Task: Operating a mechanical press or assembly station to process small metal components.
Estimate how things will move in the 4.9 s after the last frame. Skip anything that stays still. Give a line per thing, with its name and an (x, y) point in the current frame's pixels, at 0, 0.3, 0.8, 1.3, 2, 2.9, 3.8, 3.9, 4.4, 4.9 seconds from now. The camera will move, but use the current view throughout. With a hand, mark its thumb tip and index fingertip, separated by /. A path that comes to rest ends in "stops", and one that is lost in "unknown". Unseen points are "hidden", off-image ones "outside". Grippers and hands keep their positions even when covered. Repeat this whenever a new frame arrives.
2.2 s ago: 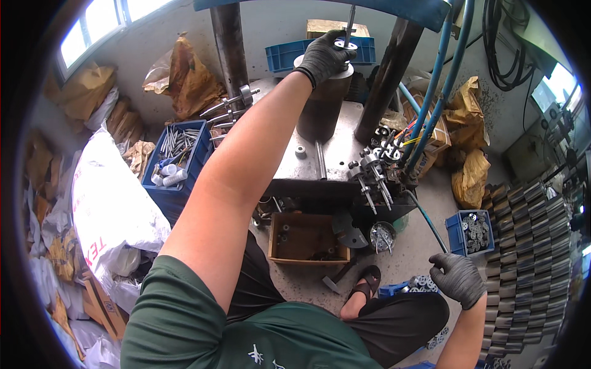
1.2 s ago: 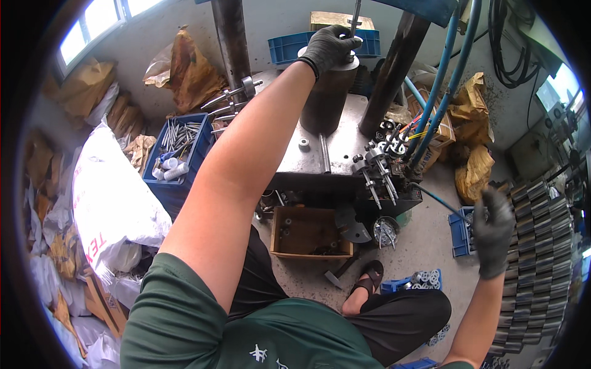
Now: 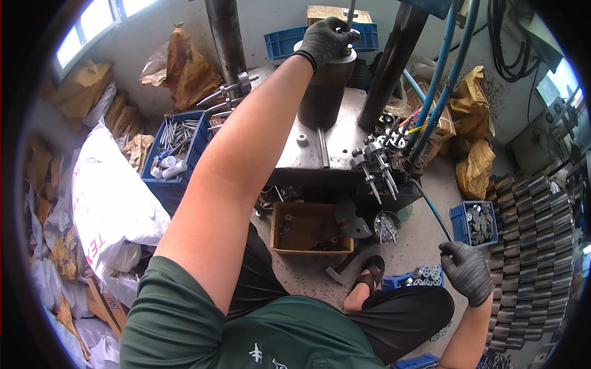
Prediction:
blue press lever with ball knob: (436, 215) (436, 215) (436, 215) (437, 209) (461, 159) (452, 210) stops
steel shaft with rotor and disc: (349, 28) (349, 26) (349, 27) (349, 27) (344, 26) (341, 253) (339, 228) (342, 235) (342, 227) (449, 346)
left hand: (360, 38)/(345, 29) (361, 38)/(345, 30) (361, 38)/(345, 31) (361, 40)/(346, 30) (350, 42)/(345, 28) (345, 250)/(360, 234) (342, 232)/(349, 215) (340, 234)/(345, 218) (327, 217)/(335, 205) (310, 214)/(319, 205)
right hand: (446, 257)/(444, 248) (446, 255)/(444, 246) (446, 257)/(443, 248) (455, 242)/(453, 234) (493, 98)/(494, 98) (390, 241)/(381, 233) (379, 240)/(370, 229) (363, 239)/(359, 231) (362, 238)/(350, 239) (466, 345)/(461, 333)

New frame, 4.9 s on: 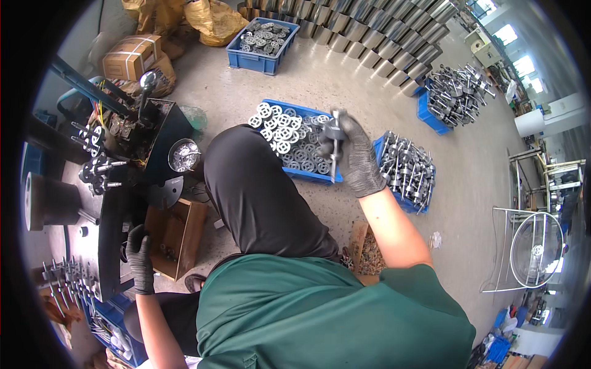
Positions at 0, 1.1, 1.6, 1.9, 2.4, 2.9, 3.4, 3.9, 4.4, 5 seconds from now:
steel shaft with rotor and disc: (90, 289) (90, 289) (90, 289) (94, 284) (88, 295) hidden hidden hidden (147, 205) (126, 224)
left hand: (147, 238)/(142, 226) (163, 258)/(158, 244) (97, 262)/(94, 258) (98, 291)/(96, 283) (83, 270)/(84, 271) (190, 230)/(186, 222) (186, 223)/(186, 217) (195, 218)/(198, 207) (169, 205)/(163, 192) (142, 217)/(136, 201)
right hand: (346, 118)/(330, 115) (372, 169)/(381, 160) (238, 105)/(233, 96) (187, 182)/(179, 177) (184, 193)/(177, 185) (103, 229)/(96, 229) (88, 223)/(85, 217) unknown

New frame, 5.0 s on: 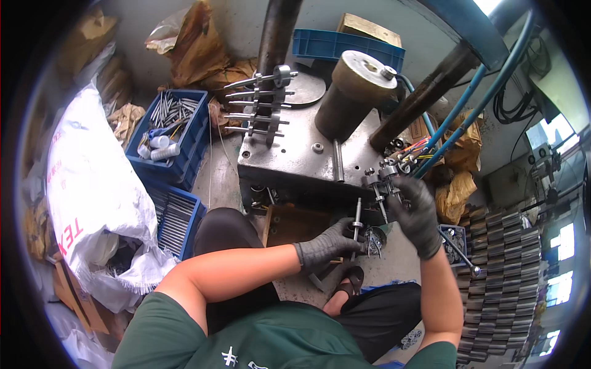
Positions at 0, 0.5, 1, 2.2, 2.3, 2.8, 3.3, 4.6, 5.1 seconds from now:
blue press lever with ball knob: (456, 249) (456, 249) (456, 249) (456, 249) (456, 249) (437, 238) (434, 240) (463, 215) (439, 240)
steel shaft with rotor and disc: (356, 229) (341, 193) (390, 41) (398, 48) stops
left hand: (363, 246)/(363, 226) (342, 215)/(342, 200) (392, 55)/(386, 38) (404, 62)/(394, 43) (399, 60)/(392, 40) (393, 60)/(391, 42) (398, 60)/(393, 40) (405, 62)/(392, 53) (401, 60)/(388, 53)
right hand: (391, 197)/(395, 183) (375, 243)/(375, 229) (366, 251)/(361, 237) (435, 252)/(440, 235) (455, 246)/(459, 230) (431, 274)/(433, 267) (427, 279)/(430, 279) (494, 187)/(497, 179) (431, 280)/(430, 274)

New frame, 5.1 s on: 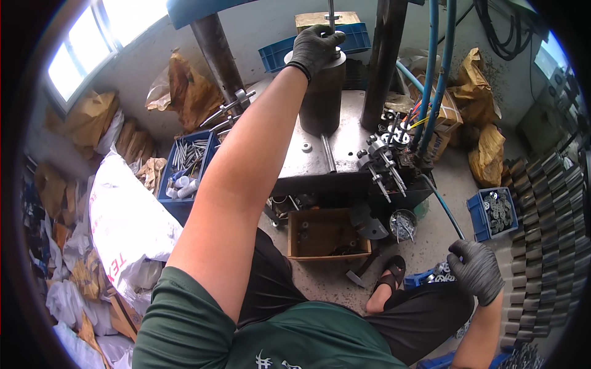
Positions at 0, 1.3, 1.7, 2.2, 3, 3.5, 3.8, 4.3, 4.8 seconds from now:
blue press lever with ball knob: (444, 208) (450, 201) (468, 158) (468, 154) (464, 200) stops
steel shaft with rotor and disc: (332, 28) (333, 28) (334, 31) (349, 51) (370, 263) (364, 262) (355, 231) (351, 239) (471, 292)
left hand: (345, 37)/(334, 35) (343, 39)/(334, 35) (350, 46)/(335, 34) (365, 72)/(354, 52) (363, 262)/(387, 241) (369, 248)/(376, 233) (358, 240)/(362, 224) (342, 233)/(349, 215) (332, 214)/(340, 202)
right hand: (453, 258)/(453, 250) (473, 226)/(471, 217) (498, 93)/(497, 88) (491, 90)/(493, 92) (399, 233)/(384, 233) (380, 233)/(365, 230) (395, 237)/(379, 230) (362, 223)/(348, 231) (478, 299)/(470, 274)

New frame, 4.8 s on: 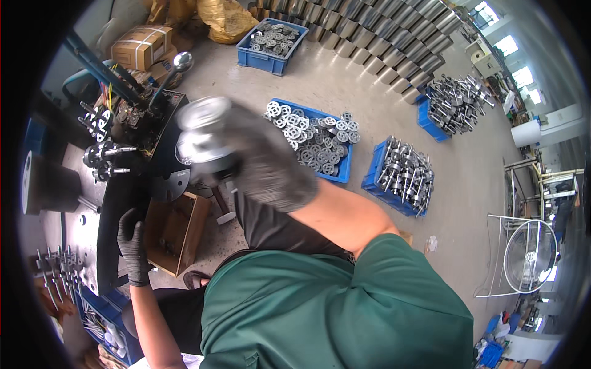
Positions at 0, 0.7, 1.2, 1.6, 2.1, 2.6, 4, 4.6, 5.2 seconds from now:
steel shaft with rotor and disc: (207, 138) (377, 191) (361, 194) (382, 178) hidden hidden hidden hidden hidden
steel shaft with rotor and disc: (77, 273) (77, 273) (77, 273) (77, 273) (77, 273) (77, 273) (80, 249) (81, 232) (79, 218)
small steel collar: (82, 220) (82, 220) (82, 220) (82, 220) (82, 220) (82, 220) (82, 220) (60, 214) hidden
left hand: (139, 223)/(133, 210) (168, 241)/(169, 229) (167, 246)/(166, 236) (169, 248)/(167, 241) (174, 236)/(173, 225) (85, 243)/(80, 235) (76, 235)/(75, 234) (83, 226)/(78, 224) (84, 223)/(77, 218)
right hand: (209, 136)/(191, 128) (375, 187)/(374, 187) (358, 198)/(358, 190) (381, 181)/(377, 175) (384, 176)/(383, 172) (228, 113)/(226, 107) (91, 218)/(86, 217) (64, 209)/(61, 205) unknown

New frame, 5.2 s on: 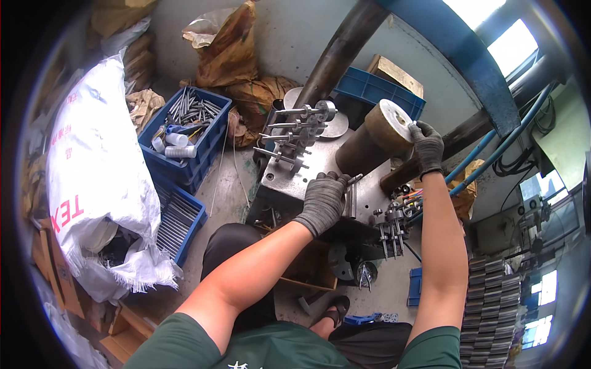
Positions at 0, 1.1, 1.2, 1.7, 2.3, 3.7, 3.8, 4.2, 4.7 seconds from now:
blue press lever with ball knob: (437, 278) (437, 278) (437, 278) (437, 278) (437, 278) (418, 278) (418, 278) (430, 272) (449, 253)
steel shaft with rotor and disc: (345, 184) (333, 188) (349, 187) (420, 101) (426, 110) (423, 105) (423, 105) (425, 106) (433, 112)
left hand: (339, 191)/(343, 180) (326, 201)/(328, 185) (347, 196)/(347, 178) (416, 110)/(415, 92) (421, 119)/(422, 100) (417, 116)/(418, 97) (417, 116)/(417, 96) (423, 120)/(418, 104) (432, 119)/(424, 113)
right hand: (413, 125)/(417, 124) (363, 289)/(363, 277) (357, 294)/(355, 281) (350, 293)/(344, 281) (352, 307)/(348, 295) (415, 314)/(417, 315) (415, 314)/(417, 314) (448, 288)/(449, 281) (490, 233)/(495, 225)

